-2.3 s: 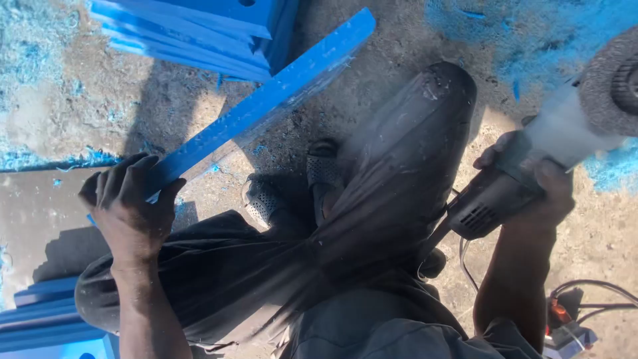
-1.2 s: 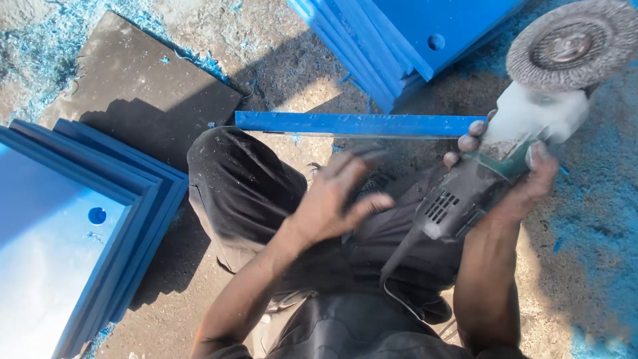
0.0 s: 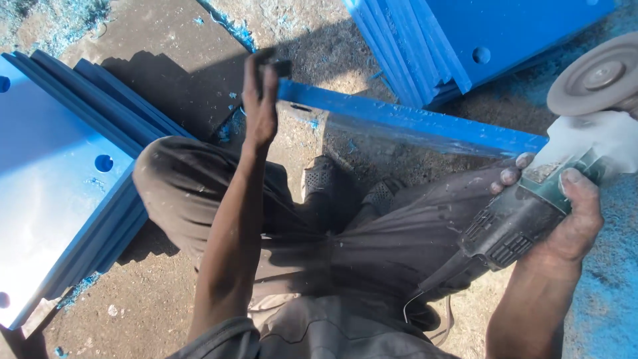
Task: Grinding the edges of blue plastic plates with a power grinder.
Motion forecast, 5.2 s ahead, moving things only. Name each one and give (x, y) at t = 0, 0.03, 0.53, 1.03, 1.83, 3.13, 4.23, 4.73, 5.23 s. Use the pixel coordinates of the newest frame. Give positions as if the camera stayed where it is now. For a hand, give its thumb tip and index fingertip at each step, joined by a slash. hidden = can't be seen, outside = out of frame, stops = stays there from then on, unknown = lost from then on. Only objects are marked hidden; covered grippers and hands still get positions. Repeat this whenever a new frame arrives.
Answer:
blue plastic plate with holes: (409, 124) (408, 118) (367, 102) (309, 104) (262, 120) (253, 117) (259, 117) (262, 116) (272, 102)
grey and green angle grinder: (558, 170) (558, 168) (545, 172) (479, 78) (199, 94) (188, 85) (253, 90) (249, 85) (356, 67)
left hand: (273, 68)/(276, 53) (287, 67)/(288, 54) (199, 80)/(206, 68) (141, 131)/(177, 128) (144, 131)/(173, 130) (159, 125)/(182, 127) (149, 127)/(176, 130) (151, 127)/(177, 130) (143, 127)/(171, 132)
right hand: (572, 180)/(546, 155) (573, 181)/(545, 157) (564, 171)/(542, 154) (459, 115)/(477, 80) (226, 133)/(221, 72) (219, 117)/(208, 54) (274, 124)/(278, 70) (264, 121)/(264, 57) (362, 114)/(372, 65)

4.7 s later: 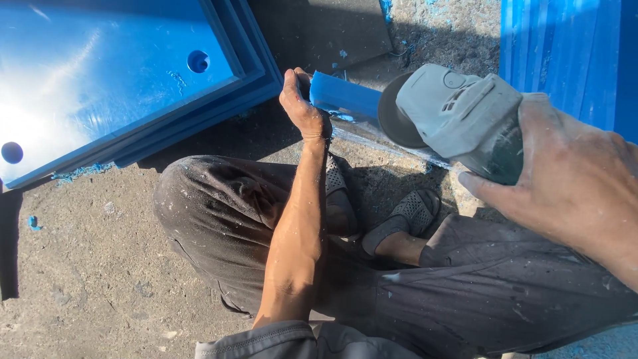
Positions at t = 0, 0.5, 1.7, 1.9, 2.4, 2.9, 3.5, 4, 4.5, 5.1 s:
blue plastic plate with holes: (419, 138) (447, 136) (463, 146) (446, 138) (446, 139) (450, 142) (435, 142) (434, 143) (427, 143) (415, 137)
grey and green angle grinder: (478, 128) (589, 172) outside (573, 190) (581, 194) outside outside outside outside outside
left hand: (288, 74)/(308, 90) (285, 73)/(305, 92) (283, 77)/(298, 75) (285, 83)/(298, 80) (286, 88)/(291, 75) (291, 95)/(271, 65) (287, 89)/(272, 66) (293, 90)/(276, 65) (295, 94)/(279, 69) (277, 85)/(260, 60)
right hand: (468, 176)/(524, 113) (559, 221)/(612, 184) (592, 254)/outside (559, 238)/(630, 196) (571, 244)/outside (626, 272)/outside outside outside outside outside

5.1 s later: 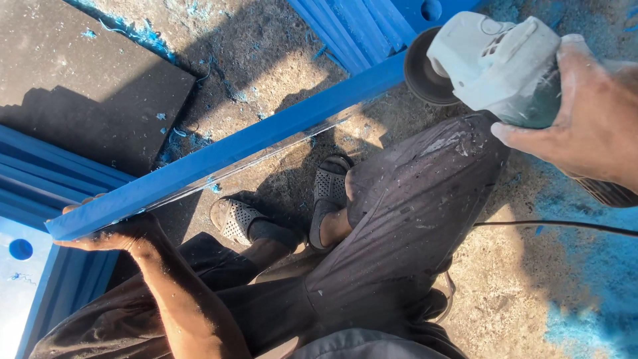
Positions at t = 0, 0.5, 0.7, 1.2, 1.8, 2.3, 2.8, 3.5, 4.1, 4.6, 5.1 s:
blue plastic plate with holes: (249, 143) (251, 140) (249, 139) (244, 145) (198, 153) (213, 144) (225, 141) (242, 161) (254, 143) (183, 140) (147, 184)
grey and green angle grinder: (513, 78) (510, 80) (513, 75) (496, 54) (232, 115) (114, 103) (199, 60) outside (533, 96) (520, 130) (527, 157)
left hand: (76, 228)/(55, 220) (78, 230)/(65, 221) (84, 233)/(64, 223) (77, 236)/(63, 225) (71, 213)/(103, 210) (76, 213)/(113, 203) (76, 219)/(109, 206) (90, 215)/(105, 207) (72, 240)/(47, 229) (49, 87)/(67, 99) (180, 60)/(175, 101)
right hand: (502, 129)/(547, 64) (499, 135)/(555, 74) (509, 132)/(560, 66) (486, 117)/(487, 51) (264, 148)/(237, 91) (136, 133)/(122, 86) (199, 87)/(216, 61) outside (538, 108)/(508, 108) (553, 146)/(509, 132) (557, 151)/(516, 157)

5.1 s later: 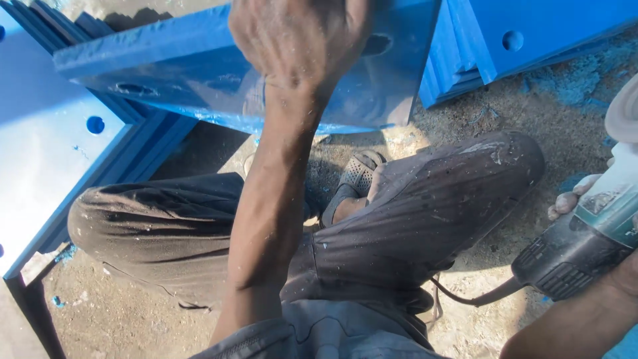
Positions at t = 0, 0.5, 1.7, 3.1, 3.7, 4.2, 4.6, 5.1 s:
blue plastic plate with holes: (269, 70) (324, 53) (334, 105) (306, 101) (309, 97) (312, 84) (310, 86) (293, 95)
grey and green angle grinder: (603, 204) (627, 191) (310, 64) (304, 50) (290, 40) (431, 39) (384, 36) (394, 47)
left hand: outside/(327, 6) outside (271, 112)/(250, 75) (272, 121)/(255, 84) (274, 120)/(255, 81) (276, 117)/(256, 95) stops
right hand: outside/(588, 203) outside/(609, 189) (331, 133)/(341, 48) (316, 126)/(294, 29) (309, 126)/(270, 26) (416, 129)/(417, 37) (381, 116)/(377, 17) (402, 133)/(404, 25)

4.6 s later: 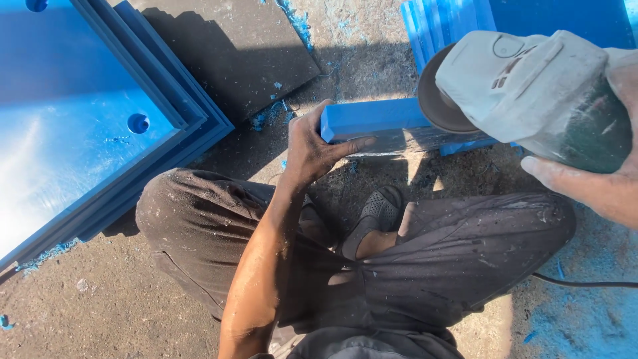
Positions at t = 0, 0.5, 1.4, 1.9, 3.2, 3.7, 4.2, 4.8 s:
blue plastic plate with holes: (409, 122) (391, 127) (411, 124) (414, 119) (436, 121) (442, 120) (450, 119) (442, 121)
grey and green angle grinder: (548, 100) (515, 105) (558, 119) (609, 96) outside outside outside outside
right hand: (527, 161)/(542, 84) (508, 175)/(529, 90) (547, 181)/(572, 97) (569, 163)/(606, 81) outside outside outside outside

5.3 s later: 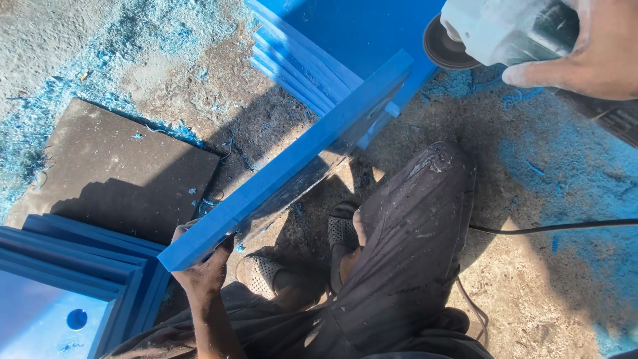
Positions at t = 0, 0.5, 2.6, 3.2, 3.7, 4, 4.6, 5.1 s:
blue plastic plate with holes: (294, 162) (286, 170) (280, 165) (264, 192) (239, 199) (246, 203) (250, 198) (254, 201)
grey and green angle grinder: (528, 35) (482, 47) hidden (523, 192) (509, 171) (492, 157) (405, 108) (439, 90)
left hand: (228, 236)/(208, 226) (228, 237)/(207, 226) (220, 244)/(190, 229) (248, 196)/(166, 172) (336, 124)/(313, 88) (339, 142)/(307, 104) (89, 300)/(120, 302) (91, 323)/(130, 297)
right hand: (507, 84)/(508, 17) (472, 103)/(480, 37) unknown

